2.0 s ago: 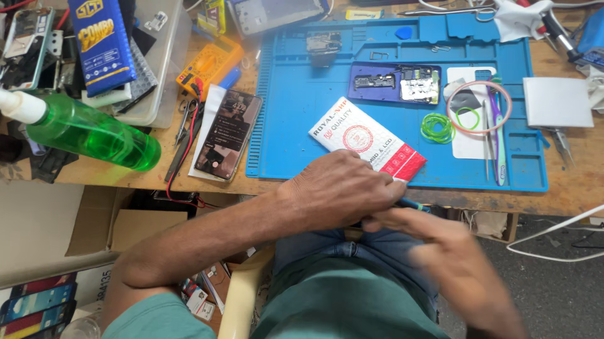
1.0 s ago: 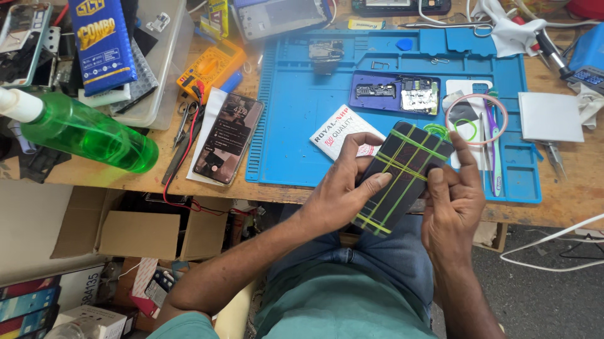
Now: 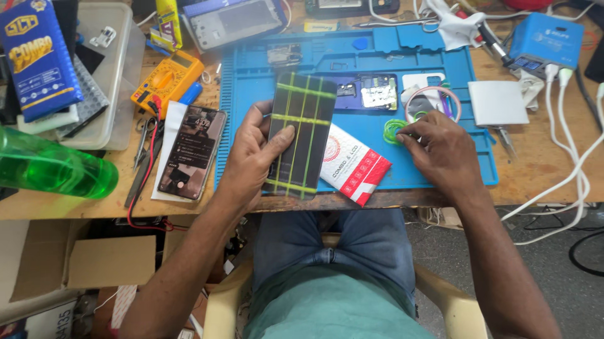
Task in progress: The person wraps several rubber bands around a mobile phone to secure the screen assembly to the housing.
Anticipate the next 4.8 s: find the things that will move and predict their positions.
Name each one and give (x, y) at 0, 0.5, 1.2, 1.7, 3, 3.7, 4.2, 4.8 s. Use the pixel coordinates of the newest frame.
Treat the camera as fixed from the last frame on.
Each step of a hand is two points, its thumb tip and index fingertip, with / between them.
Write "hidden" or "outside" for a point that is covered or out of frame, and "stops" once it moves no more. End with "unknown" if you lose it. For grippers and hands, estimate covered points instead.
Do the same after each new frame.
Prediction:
blue phone with black screen and rubber bands: (299, 136) (347, 144) (331, 150) (331, 152) (324, 152) (334, 142) (336, 132) (343, 144)
green rubber band: (398, 133) (422, 115) (386, 129) (340, 131) (333, 131) (350, 119) (334, 143) (335, 150)
left hand: (292, 127)/(289, 103) (332, 143)/(337, 131) (316, 155)/(314, 138) (314, 155)/(317, 139) (317, 155)/(325, 130) (310, 145)/(316, 129) (306, 127)/(309, 107) (315, 151)/(312, 129)
right hand: (401, 139)/(403, 133) (421, 125)/(430, 121) (391, 135)/(395, 127) (351, 146)/(342, 125) (348, 150)/(335, 146) (379, 126)/(372, 114) (344, 176)/(341, 169) (346, 172)/(342, 167)

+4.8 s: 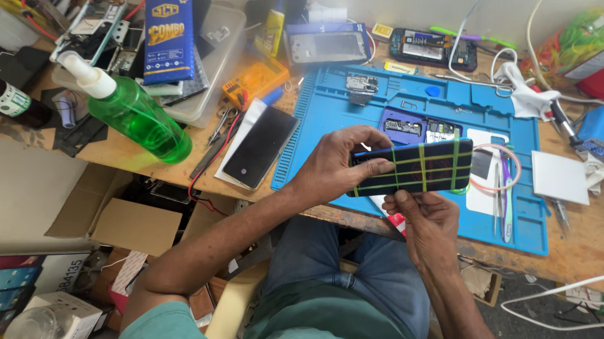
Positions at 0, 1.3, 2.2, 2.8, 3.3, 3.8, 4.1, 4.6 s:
blue phone with black screen and rubber bands: (412, 168) (401, 204) (359, 135) (393, 214) (375, 175) (380, 155) (399, 153) (411, 189)
green rubber band: (395, 173) (420, 253) (380, 227) (410, 262) (375, 210) (389, 227) (422, 235) (440, 200)
left hand: (393, 165)/(392, 146) (371, 208)/(378, 187) (344, 153)/(349, 131) (365, 217)/(379, 194) (363, 191)/(373, 169) (363, 169)/(368, 150) (378, 171)/(385, 148) (390, 184)/(395, 179)
right hand: (401, 195)/(397, 190) outside/(464, 229) (391, 291)/(400, 277) (566, 285)/(447, 239) (391, 261)/(389, 240) (394, 278)/(402, 275) (517, 284)/(465, 272) (574, 211)/(442, 194)

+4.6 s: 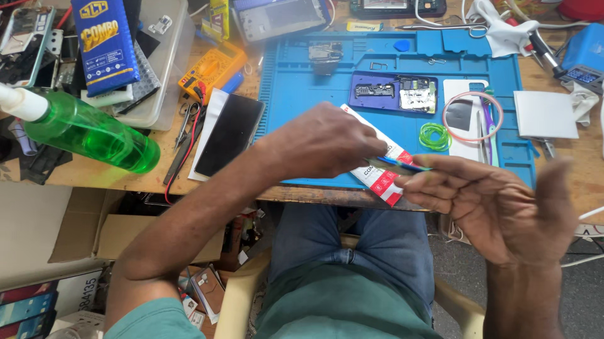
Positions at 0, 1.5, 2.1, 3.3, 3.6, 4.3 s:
blue phone with black screen and rubber bands: (392, 162) (412, 36) (417, 17) (391, 52) (410, 45) (390, 41)
left hand: (369, 160)/(373, 154) (395, 48)/(382, 27) (393, 47)/(379, 26) (372, 19)/(391, 13) (403, 60)/(399, 16) (387, 33)/(383, 20)
right hand: (564, 162)/(425, 162) (429, 31)/outside (439, 25)/outside (406, 59)/(410, 35) (425, 52)/(420, 36) (431, 32)/(433, 23)

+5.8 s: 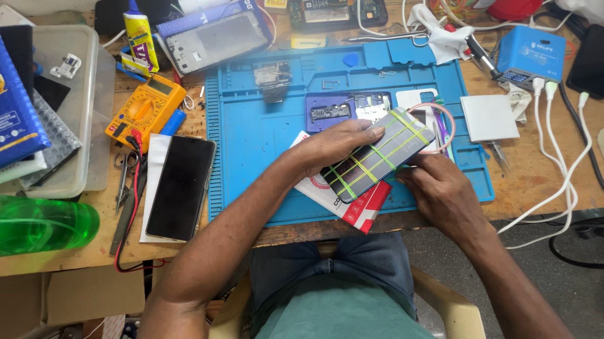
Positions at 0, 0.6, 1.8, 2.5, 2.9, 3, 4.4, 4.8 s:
blue phone with black screen and rubber bands: (377, 155) (377, 135) (372, 149) (350, 146) (377, 147) (378, 147) (290, 104) (317, 111)
green rubber band: hidden (493, 150) (386, 149) (372, 143) (381, 148) (382, 148) (411, 173) (409, 179)
left hand: (381, 129)/(382, 144) (375, 131)/(375, 123) (356, 144)/(382, 134) (354, 136)/(355, 111) (367, 150)/(379, 118) (365, 150)/(380, 124) (296, 94)/(300, 78) (327, 117)/(318, 91)
right hand: (404, 182)/(405, 173) (511, 151)/(504, 160) (396, 157)/(398, 147) (378, 170)/(372, 170) (379, 164)/(371, 162) (378, 164)/(371, 163) (487, 234)/(480, 237) (542, 216)/(467, 185)

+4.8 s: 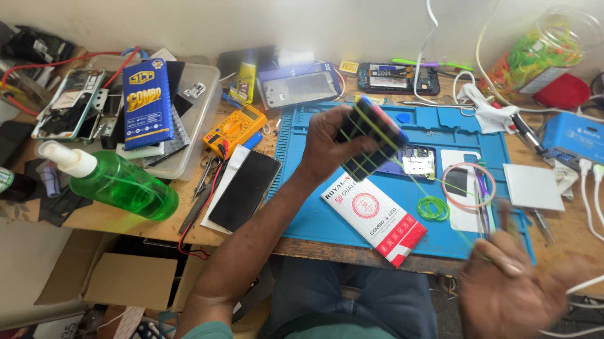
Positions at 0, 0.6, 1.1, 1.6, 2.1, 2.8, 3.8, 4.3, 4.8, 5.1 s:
blue phone with black screen and rubber bands: (371, 138) (407, 186) (373, 157) (374, 149) (413, 204) (379, 163) (404, 182) (405, 179) (418, 190) (414, 192)
green rubber band: (442, 217) (395, 193) (407, 204) (428, 219) (419, 215) (407, 210) (409, 192) hidden hidden hidden
left hand: (378, 144)/(374, 125) (405, 192)/(403, 170) (387, 165)/(390, 144) (375, 159)/(379, 137) (409, 204)/(397, 195) (387, 170)/(392, 147) (409, 197)/(403, 171) (409, 175)/(409, 153) (420, 193)/(409, 160) (417, 194)/(411, 164)
right hand: (574, 267)/(498, 229) (400, 229)/(388, 209) (431, 265)/(419, 248) (555, 284)/(494, 265) (445, 235)/(408, 207) (419, 267)/(415, 265) (413, 229)/(414, 208) (439, 197)/(450, 189) (448, 187)/(468, 163) (447, 181)/(451, 164)

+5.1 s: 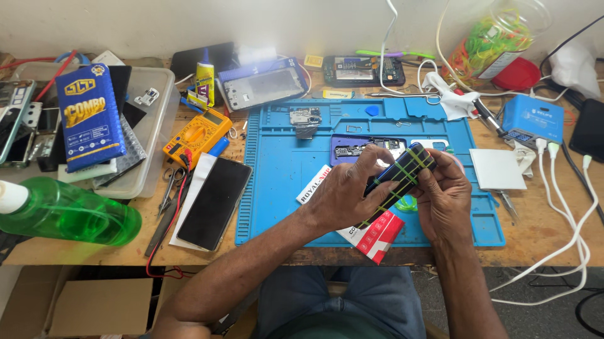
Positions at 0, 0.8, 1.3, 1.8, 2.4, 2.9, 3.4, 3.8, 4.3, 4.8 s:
blue phone with black screen and rubber bands: (392, 184) (380, 194) (369, 196) (357, 192) (359, 193) (370, 197) (363, 199) (362, 200) (358, 196) (345, 192)
left hand: (394, 186)/(386, 156) (355, 197)/(358, 192) (358, 200)/(359, 193) (369, 213)/(376, 203) (371, 215)/(379, 204) (365, 202)/(370, 187) (363, 203)/(366, 191) (363, 204)/(365, 193) (352, 202)/(358, 191) (337, 197)/(347, 186)
right hand: (423, 169)/(426, 152) (394, 206)/(397, 191) (391, 210)/(392, 195) (392, 209)/(392, 197) (393, 210)/(393, 197) (387, 211)/(393, 193) (389, 215)/(381, 198) (391, 214)/(384, 197) (394, 198)/(392, 180) (348, 124)/(344, 119)

